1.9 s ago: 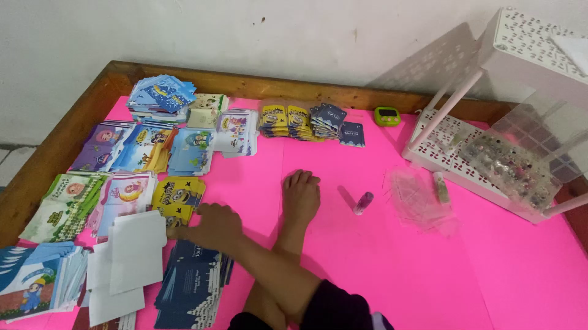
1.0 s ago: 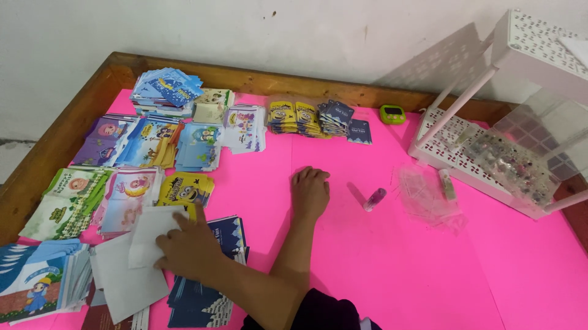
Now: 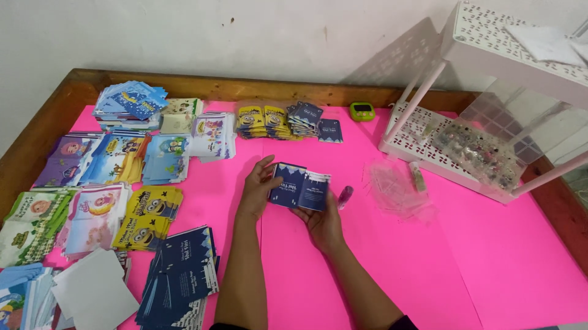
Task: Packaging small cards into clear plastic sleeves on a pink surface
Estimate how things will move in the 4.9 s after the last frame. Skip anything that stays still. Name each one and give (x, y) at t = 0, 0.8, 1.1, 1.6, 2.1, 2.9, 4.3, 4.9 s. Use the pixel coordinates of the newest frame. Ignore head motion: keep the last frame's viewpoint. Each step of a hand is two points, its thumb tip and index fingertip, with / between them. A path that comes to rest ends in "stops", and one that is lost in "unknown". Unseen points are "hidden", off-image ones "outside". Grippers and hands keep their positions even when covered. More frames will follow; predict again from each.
navy card envelope with white inside: (300, 187) (295, 188) (299, 194) (293, 201) stops
purple glue stick: (345, 197) (345, 197) (345, 197) (345, 197) (346, 197) (341, 190) (323, 200) (330, 178)
left hand: (283, 181)/(272, 156) (272, 171)/(268, 158) (280, 179)/(272, 162) (295, 198)/(294, 178) (295, 201)/(308, 183) (315, 211)/(307, 163) (311, 216)/(306, 161) (309, 217)/(295, 160)
right hand: (333, 189)/(314, 187) (314, 205)/(312, 197) (312, 214)/(301, 204) (298, 223)/(294, 216) (336, 205)/(350, 192) (335, 194)/(355, 183) (319, 209)/(324, 190) (325, 182)/(340, 168)

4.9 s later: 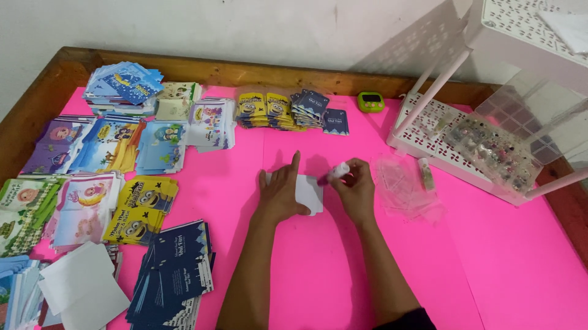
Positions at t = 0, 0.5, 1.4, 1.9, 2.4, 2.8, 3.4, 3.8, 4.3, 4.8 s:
purple glue stick: (334, 174) (303, 163) (316, 165) (328, 168) (346, 171) stops
left hand: (309, 214)/(297, 154) (306, 211)/(290, 149) (307, 211)/(291, 150) (306, 212)/(293, 152) (301, 185)/(300, 163) (298, 183)/(298, 173) (294, 183)/(299, 181) (293, 185)/(306, 187) (300, 189)/(307, 174) (299, 192)/(308, 178)
right hand: (328, 178)/(344, 164) (297, 169)/(310, 153) (314, 173)/(321, 156) (322, 176)/(332, 153) (342, 176)/(350, 165) (340, 181)/(350, 168) (329, 196)/(326, 190) (316, 199)/(311, 191) (322, 212)/(315, 204) (319, 207)/(316, 203)

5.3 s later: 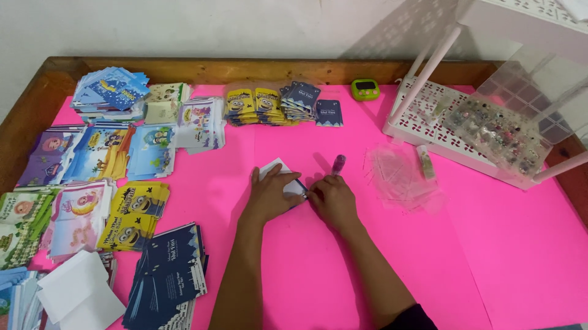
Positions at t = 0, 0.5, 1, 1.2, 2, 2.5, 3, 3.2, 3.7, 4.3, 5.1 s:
navy card envelope with white inside: (281, 186) (280, 187) (280, 187) (280, 188) (292, 178) (294, 178) (289, 189) (290, 191) (289, 191) (291, 192) (298, 194)
left hand: (300, 196)/(301, 175) (296, 194)/(300, 174) (295, 205)/(299, 172) (290, 210)/(295, 172) (276, 191)/(272, 162) (280, 171)/(283, 154) (275, 179)/(285, 173) (273, 180)/(285, 181) (279, 176)/(282, 167) (284, 179)/(282, 178) (297, 181)/(288, 165)
right hand: (312, 194)/(313, 191) (307, 199)/(305, 196) (308, 197)/(306, 194) (309, 198)/(306, 195) (302, 206)/(302, 201) (302, 205)/(303, 200) (299, 204)/(302, 200) (305, 206)/(312, 202) (299, 204)/(300, 200) (300, 197)/(313, 172) (311, 189)/(312, 187)

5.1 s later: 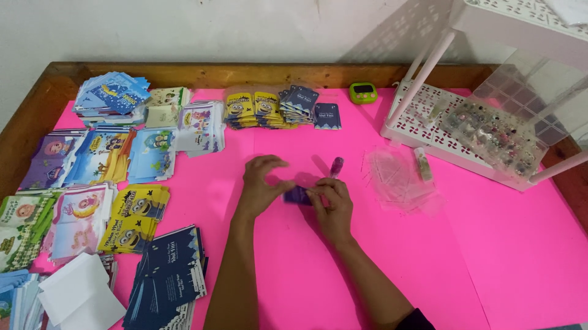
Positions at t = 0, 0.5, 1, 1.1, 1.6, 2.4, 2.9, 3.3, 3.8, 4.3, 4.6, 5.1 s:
navy card envelope with white inside: (298, 195) (296, 178) (294, 186) (295, 189) (299, 185) (294, 185) (287, 177) (286, 178) (286, 180) (293, 204) (301, 212) (291, 210)
clear plastic sleeve: hidden hidden hidden hidden hidden hidden hidden hidden (384, 173) (332, 188) (337, 185) (314, 203)
left hand: (296, 183)/(288, 167) (286, 182)/(272, 178) (283, 185)/(269, 171) (284, 185)/(272, 172) (287, 190)/(276, 177) (285, 183)/(274, 174) (276, 176)/(268, 162) (276, 177)/(268, 163) (276, 179)/(269, 157) (297, 191)/(297, 194) (306, 208)/(305, 200) (299, 199)/(296, 196)
right hand: (310, 191)/(311, 189) (297, 206)/(295, 202) (309, 193)/(310, 181) (299, 197)/(299, 191) (301, 192)/(303, 189) (302, 194)/(301, 189) (375, 172)/(373, 179) (377, 195)/(386, 190) (387, 176)/(384, 177) (360, 184)/(356, 182) (363, 191)/(361, 188) (328, 188)/(347, 173)

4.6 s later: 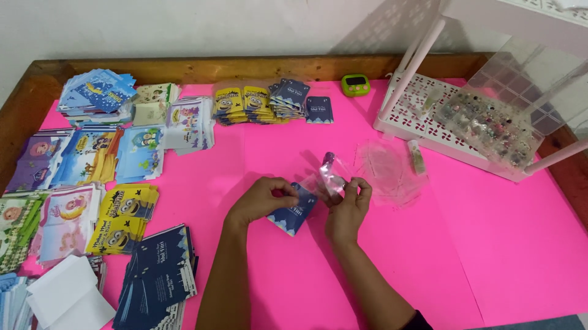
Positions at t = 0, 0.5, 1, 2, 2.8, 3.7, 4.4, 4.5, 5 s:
navy card envelope with white inside: (292, 209) (282, 207) (283, 195) (285, 201) (277, 182) (270, 169) (275, 183) (275, 184) (280, 190)
clear plastic sleeve: (329, 181) (306, 200) (289, 223) (301, 209) (307, 213) (301, 213) (306, 216) (305, 219) (310, 224)
left hand: (298, 205)/(296, 197) (291, 196)/(288, 193) (287, 190)/(286, 184) (294, 205)/(290, 191) (273, 174)/(276, 167) (257, 168)/(251, 150) (262, 172)/(254, 177) (262, 172)/(254, 179) (271, 179)/(261, 189)
right hand: (356, 186)/(354, 183) (319, 184)/(338, 168) (291, 209)/(301, 183) (291, 210)/(302, 178) (296, 204)/(300, 190) (296, 200)/(301, 189) (296, 201)/(298, 189) (296, 200)/(297, 188) (300, 203)/(299, 200)

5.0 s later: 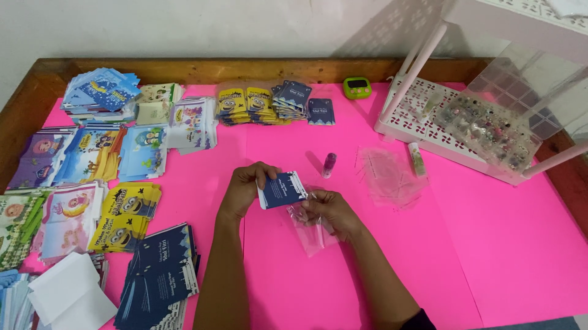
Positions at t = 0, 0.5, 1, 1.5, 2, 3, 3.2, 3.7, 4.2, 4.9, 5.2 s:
navy card envelope with white inside: (282, 190) (282, 195) (288, 181) (283, 173) (288, 178) (291, 190) (295, 180) (297, 193) (299, 198) (301, 210) (302, 214)
clear plastic sleeve: (311, 224) (318, 223) (314, 221) (310, 213) (309, 213) (309, 218) (311, 213) (301, 217) (300, 214) stops
left hand: (272, 179)/(263, 189) (275, 187)/(266, 194) (267, 173)/(265, 149) (274, 179)/(267, 146) (280, 183)/(277, 152) (281, 187)/(291, 170) (274, 172)/(276, 154) (281, 176)/(288, 168) (293, 183)/(296, 180) (299, 189)/(297, 185) (302, 195)/(299, 190)
right hand: (301, 203)/(300, 200) (307, 202)/(305, 200) (309, 199)/(311, 199) (300, 200)/(305, 188) (301, 199)/(305, 186) (306, 194)/(303, 188) (307, 186)/(304, 181) (297, 196)/(296, 188) stops

